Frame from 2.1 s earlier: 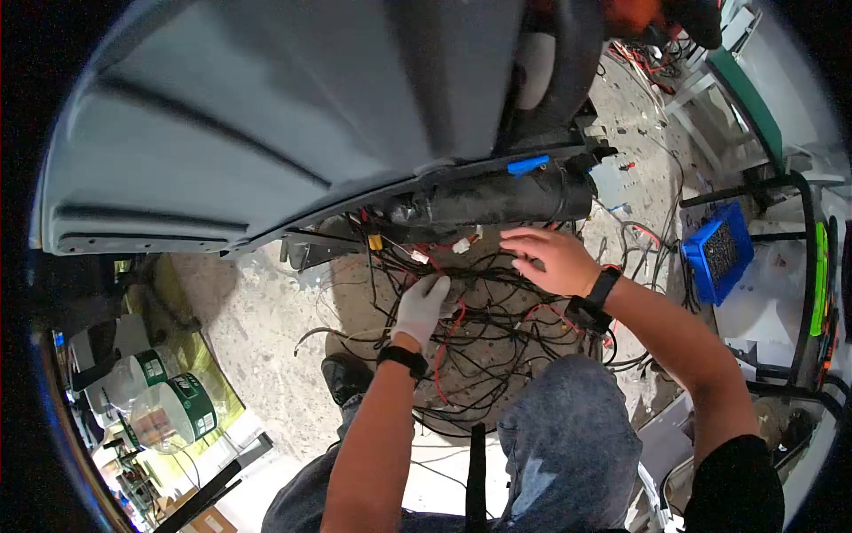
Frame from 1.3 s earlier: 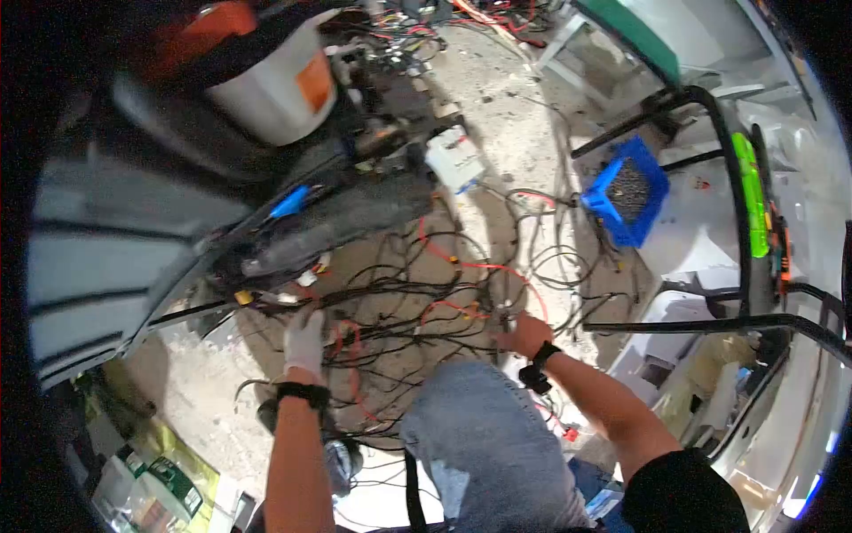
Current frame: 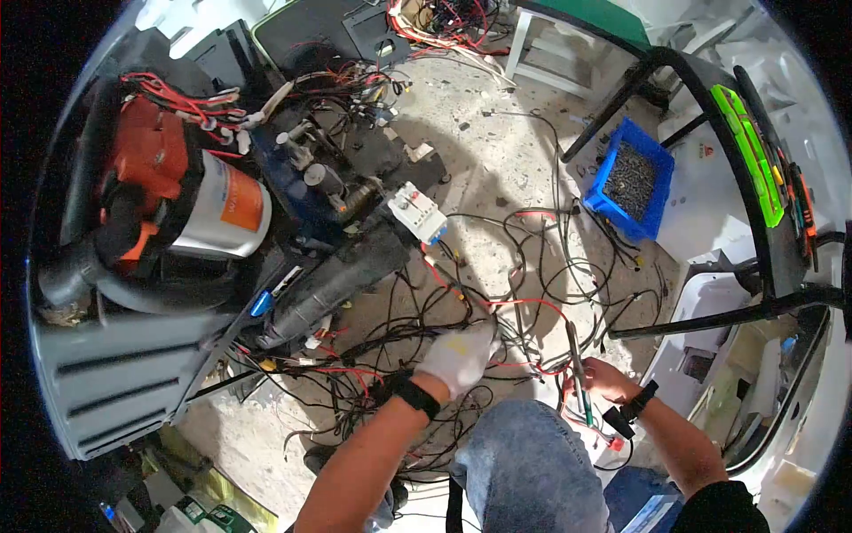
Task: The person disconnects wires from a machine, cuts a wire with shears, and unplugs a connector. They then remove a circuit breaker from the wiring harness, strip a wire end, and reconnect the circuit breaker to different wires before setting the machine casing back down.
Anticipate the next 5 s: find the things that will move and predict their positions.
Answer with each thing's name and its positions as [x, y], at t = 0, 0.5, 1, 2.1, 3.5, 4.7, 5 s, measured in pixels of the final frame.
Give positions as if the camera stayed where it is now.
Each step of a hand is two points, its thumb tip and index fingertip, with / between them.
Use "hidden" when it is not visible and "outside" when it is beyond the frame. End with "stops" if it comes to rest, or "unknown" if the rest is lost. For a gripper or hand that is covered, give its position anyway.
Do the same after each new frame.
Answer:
green-handled shears: [576, 362] [565, 346] [569, 346] [563, 354] [542, 324] hidden hidden
thick black tube: [339, 281] [339, 281] [339, 281] [328, 329] [363, 320] [312, 397] [322, 370]
left hand: [495, 346]/[480, 344] [456, 372]/[437, 356] [456, 282]/[433, 262] [435, 333]/[388, 269] [369, 257]/[356, 246] [382, 453]/[386, 418] [382, 433]/[388, 406]
right hand: [573, 386]/[569, 372] [566, 361]/[561, 354] [565, 380]/[561, 366] [563, 386]/[557, 371] [550, 347]/[557, 316] [451, 357]/[445, 342] [398, 392]/[380, 360]

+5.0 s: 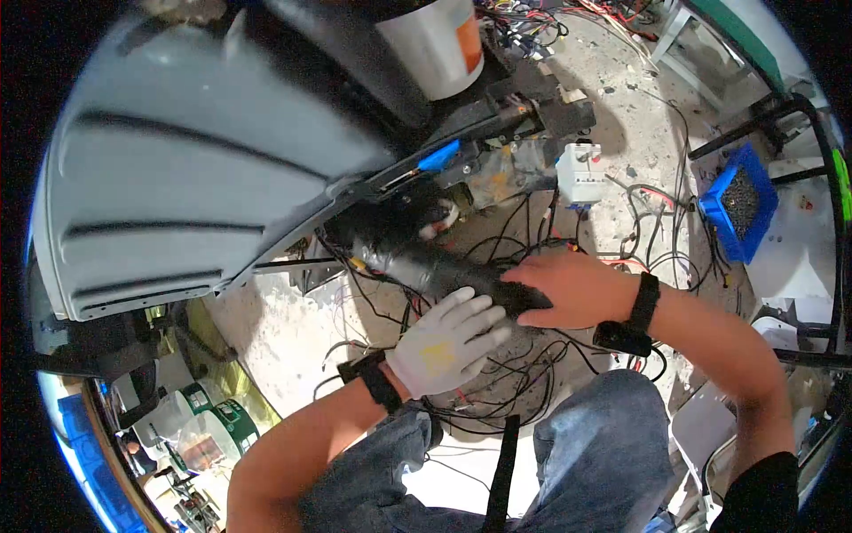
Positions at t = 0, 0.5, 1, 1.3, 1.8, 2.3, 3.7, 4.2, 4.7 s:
white circuit breaker: [580, 173] [580, 173] [580, 173] [580, 173] [580, 173] [537, 198] [553, 196] stops
thick black tube: [442, 272] [441, 272] [511, 254] stops
left hand: [483, 361]/[506, 331] [448, 309]/[462, 296] [509, 177]/[501, 159] [522, 179]/[511, 139] [508, 184]/[500, 141] [494, 182]/[511, 147] [519, 150]/[513, 138] [512, 150]/[509, 142] [505, 165]/[512, 144]
right hand: [527, 317]/[515, 277] [492, 327]/[481, 269] [537, 236]/[535, 233] [521, 230]/[520, 219] [591, 168]/[620, 148] [545, 216]/[573, 194] [549, 116]/[528, 129] [551, 125]/[539, 136] [551, 130]/[541, 135]

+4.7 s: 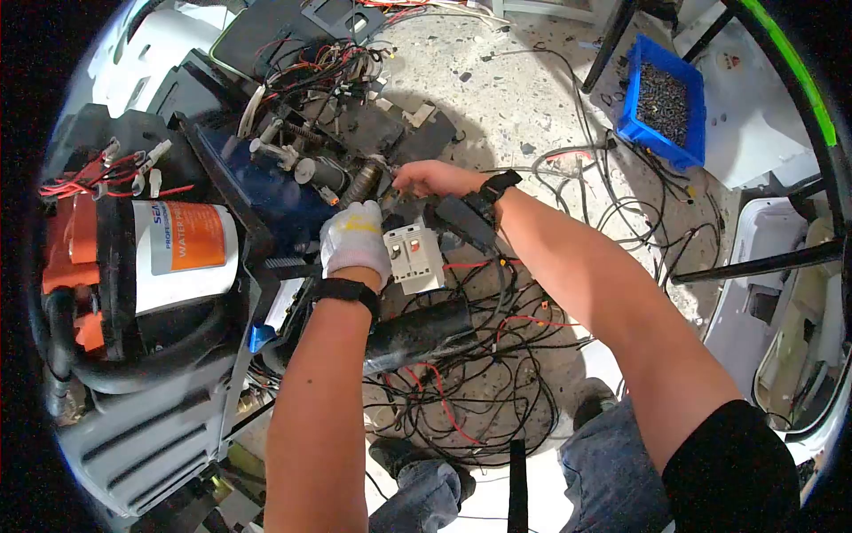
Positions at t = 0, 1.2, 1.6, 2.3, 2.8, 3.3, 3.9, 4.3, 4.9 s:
white circuit breaker: [414, 259] [414, 259] [414, 259] [414, 259] [433, 230] [414, 269] [372, 282] [379, 282] [380, 292]
long red wire: [486, 264] [486, 264] [486, 264] [486, 264] [486, 264] [486, 264] [486, 264] [501, 267] [564, 253]
left hand: [372, 243]/[368, 218] [367, 275]/[359, 253] [393, 301]/[380, 289] [422, 315]/[418, 305] [424, 296]/[418, 283] [389, 287]/[406, 279] [324, 306]/[362, 276] [325, 290]/[377, 277] [337, 299]/[380, 276]
right hand: [392, 184]/[389, 192] [388, 181]/[381, 195] [386, 180]/[380, 203] [382, 267]/[377, 205] [413, 270]/[389, 209] [390, 314]/[407, 254] [393, 323]/[392, 260] [524, 270]/[523, 252] [450, 277]/[452, 258]

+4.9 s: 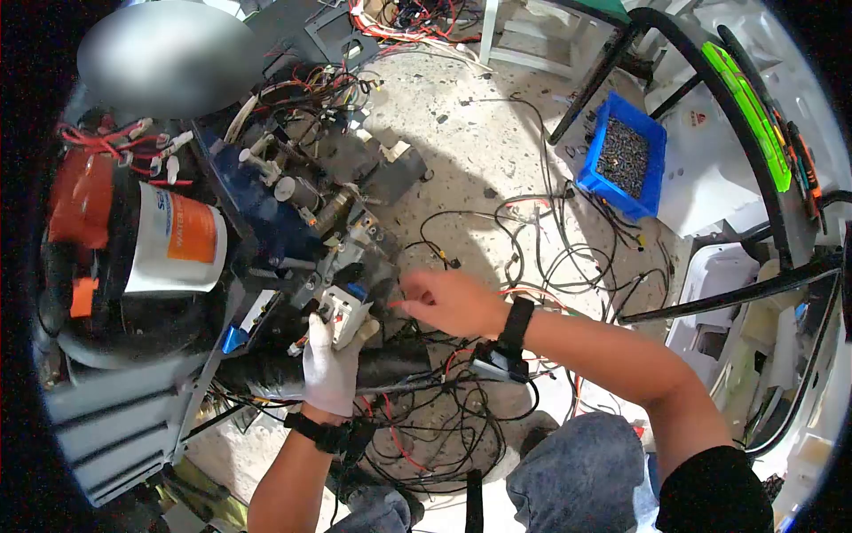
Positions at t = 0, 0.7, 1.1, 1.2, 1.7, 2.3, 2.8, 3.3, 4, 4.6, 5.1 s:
white circuit breaker: [342, 314] [343, 315] [351, 314] [360, 310] [388, 288] [379, 278] [350, 267] [340, 271] [359, 289] [358, 301] [368, 291]
long red wire: [515, 290] [483, 295] [480, 295] [476, 296] [470, 266] [460, 225] [455, 234] [441, 240] [452, 232] [461, 312] [461, 312]
left hand: [305, 314]/[345, 298] [311, 310]/[351, 297] [342, 320]/[360, 309] [353, 317]/[365, 308] [392, 304]/[366, 295] [387, 294]/[383, 290] [341, 269]/[373, 267] [332, 272]/[367, 275] [360, 302]/[365, 284] [362, 319]/[370, 298] [370, 318]/[372, 299]
right hand: [410, 305]/[412, 288] [379, 319]/[390, 318] [384, 319]/[392, 322] [387, 316]/[389, 319] [415, 290]/[415, 293] [416, 278]/[415, 286] [415, 269]/[410, 271] [406, 271]/[409, 281] [407, 289]/[401, 279] [361, 229]/[388, 236] [368, 240]/[361, 221]

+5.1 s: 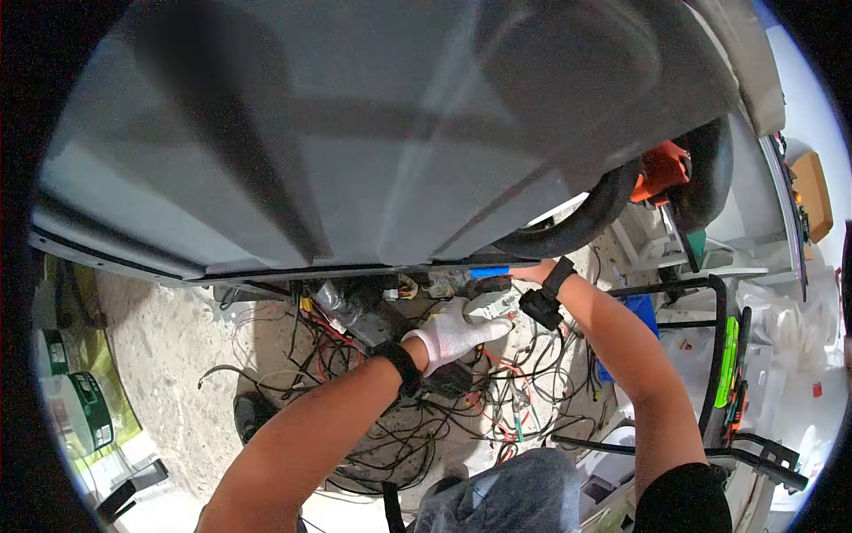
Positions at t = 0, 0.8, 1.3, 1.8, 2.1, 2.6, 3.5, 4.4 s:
left hand: [501, 327]/[482, 311] [504, 331]/[491, 312] [499, 330]/[487, 319] [482, 280]/[475, 289] [498, 275]/[502, 259] [451, 304]/[474, 272] [461, 283]/[487, 250] [473, 292]/[480, 253]
right hand: [495, 268]/[494, 250] [484, 259]/[488, 246] [512, 235]/[510, 261] [527, 301]/[514, 308] [510, 318]/[501, 312] [490, 318]/[479, 301] [537, 284]/[501, 271] [517, 291]/[488, 273]

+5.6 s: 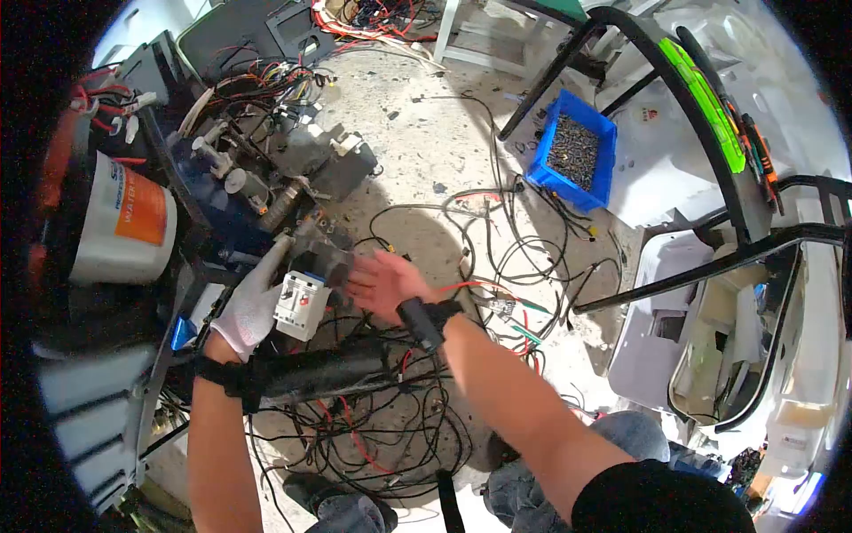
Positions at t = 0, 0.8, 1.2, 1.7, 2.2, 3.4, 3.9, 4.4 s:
green-handled shears: [502, 306] [502, 306] [518, 315] [493, 305] [424, 315] [383, 320] stops
long red wire: [459, 285] [459, 285] [459, 285] [411, 319] [395, 353] [382, 387] [380, 383] [376, 383]
left hand: [296, 288]/[285, 238] [331, 339]/[321, 291] [357, 312]/[336, 289] [367, 321]/[368, 321] [345, 342]/[352, 346] stops
right hand: [376, 250]/[349, 260] [512, 346]/[527, 300] [532, 340]/[536, 319] [516, 335]/[508, 316] [455, 342]/[453, 341] [425, 339]/[409, 321] [408, 332]/[409, 311] [406, 340]/[413, 316]

